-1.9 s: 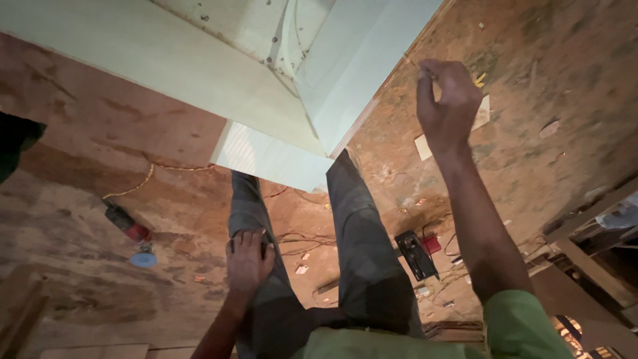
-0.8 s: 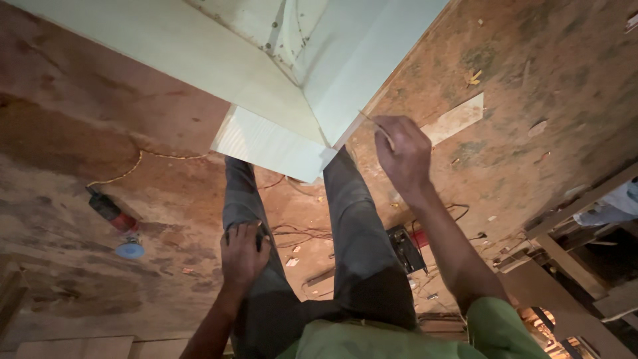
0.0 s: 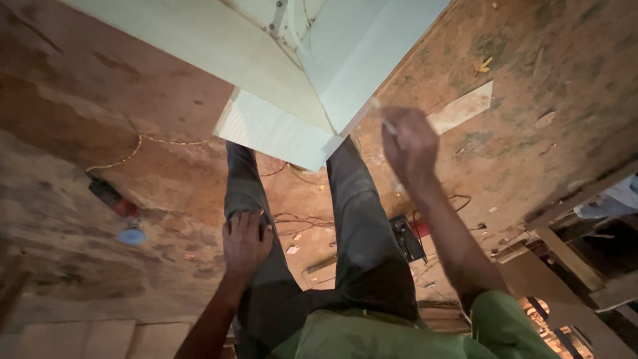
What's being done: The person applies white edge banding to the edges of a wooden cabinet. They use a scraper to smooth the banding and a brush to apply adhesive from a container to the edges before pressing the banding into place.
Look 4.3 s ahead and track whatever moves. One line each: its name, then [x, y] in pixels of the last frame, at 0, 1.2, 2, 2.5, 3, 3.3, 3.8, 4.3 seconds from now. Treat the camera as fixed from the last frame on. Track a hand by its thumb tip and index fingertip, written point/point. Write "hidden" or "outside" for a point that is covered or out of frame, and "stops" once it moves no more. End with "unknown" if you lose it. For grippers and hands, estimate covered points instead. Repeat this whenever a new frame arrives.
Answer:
flat metal scraper blade: [384, 117] [378, 130] [397, 133] [396, 134] [366, 127] [374, 130] [391, 131] [374, 126]
right hand: [387, 119]/[385, 114] [379, 134]/[378, 126] [403, 135]/[411, 109] [399, 124]/[410, 115] [375, 114]/[377, 121] [381, 119]/[389, 125] [396, 126]/[411, 121] [374, 125]/[387, 121]

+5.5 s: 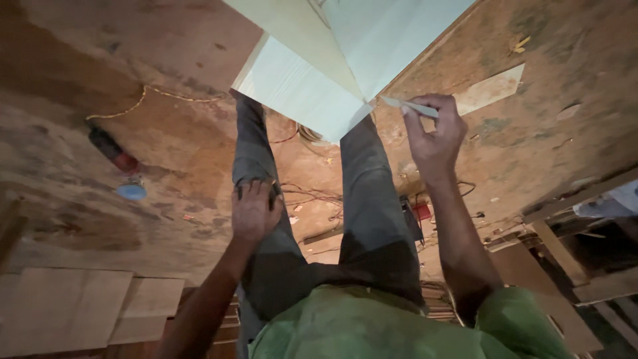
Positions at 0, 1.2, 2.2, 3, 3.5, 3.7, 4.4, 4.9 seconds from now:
flat metal scraper blade: [408, 107] [405, 102] [393, 101] [401, 102] [389, 100] [403, 102] [422, 77] [484, 31]
right hand: [408, 107]/[422, 101] [402, 99]/[417, 88] [392, 101]/[404, 93] [396, 103]/[408, 93] [393, 103]/[404, 92] [399, 103]/[410, 91] [417, 76]/[425, 69] [483, 36]/[499, 25]

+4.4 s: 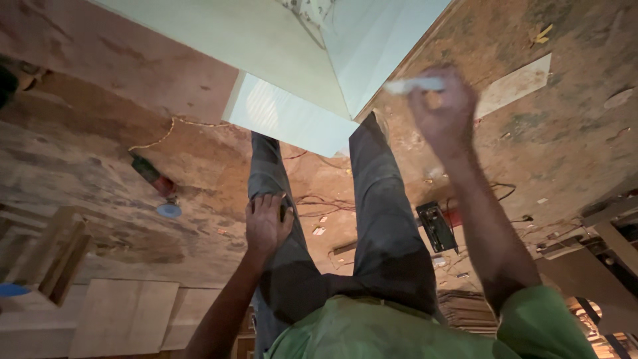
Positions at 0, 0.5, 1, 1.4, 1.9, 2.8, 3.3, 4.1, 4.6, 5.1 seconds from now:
flat metal scraper blade: [414, 85] [475, 31] outside outside [506, 73] [321, 77] [229, 67] [291, 110] [397, 138] [298, 136]
left hand: [291, 210]/[283, 193] [293, 212]/[284, 198] [292, 207]/[284, 192] [293, 202]/[285, 188] [270, 187]/[257, 171] [119, 199]/[122, 194] [55, 173]/[52, 159] [143, 203]/[141, 189] [93, 171]/[97, 163] [94, 163]/[106, 162]
right hand: [408, 84]/[415, 77] [475, 36]/[490, 23] outside outside [507, 80]/[548, 62] [310, 72]/[321, 63] [232, 79]/[239, 82] [300, 126]/[303, 121] [392, 152]/[397, 153] [303, 149]/[308, 143]

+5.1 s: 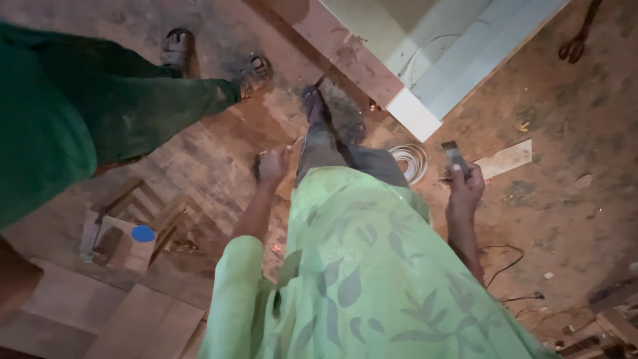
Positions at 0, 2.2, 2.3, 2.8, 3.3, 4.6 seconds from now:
flat metal scraper blade: [456, 159] [374, 20] outside outside outside outside
left hand: [290, 148]/[289, 151] [338, 45]/[339, 26] [341, 43]/[342, 23] [345, 38]/[346, 21] [346, 39]/[347, 24] [330, 48]/[327, 31]
right hand: [457, 166]/[459, 165] [381, 22]/[388, 17] outside outside outside outside

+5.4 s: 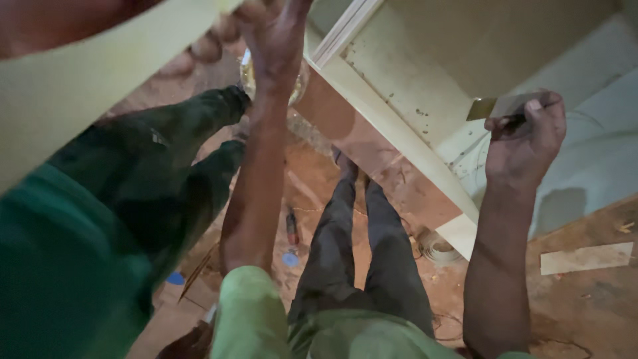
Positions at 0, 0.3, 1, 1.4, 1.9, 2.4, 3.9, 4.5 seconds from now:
flat metal scraper blade: [501, 107] [497, 109] [513, 134] [499, 131] [507, 126] [526, 115] outside outside
long white edge banding strip: [110, 65] [210, 96] [353, 3] outside hidden hidden hidden hidden
left hand: [300, 2]/outside [300, 54]/[280, 19] [246, 75]/[285, 89] outside outside outside outside outside
right hand: [531, 106]/[535, 102] [529, 108]/[532, 105] [542, 135]/[545, 129] [518, 131]/[534, 126] [528, 133]/[545, 130] [546, 116]/[571, 109] outside outside

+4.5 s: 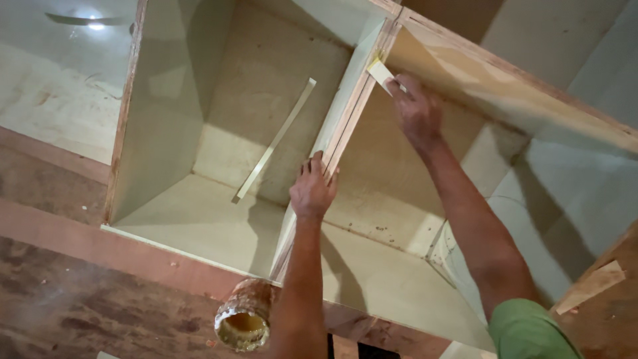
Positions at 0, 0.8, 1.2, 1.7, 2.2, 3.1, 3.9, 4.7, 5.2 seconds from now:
flat metal scraper blade: [383, 76] [375, 89] [392, 53] [402, 47] [411, 35] [408, 39] [419, 42] [405, 67] [417, 27]
left hand: [337, 170]/[319, 150] [339, 174]/[324, 154] [340, 174]/[325, 153] [342, 170]/[326, 151] [344, 171]/[328, 152] [345, 173]/[329, 154] stops
right hand: [399, 93]/[389, 82] [382, 90]/[380, 87] [398, 60]/[394, 54] [413, 49]/[405, 41] [419, 42]/[411, 34] [420, 40]/[414, 35] [432, 36]/[428, 32] [414, 55]/[410, 51] [420, 37]/[414, 32]

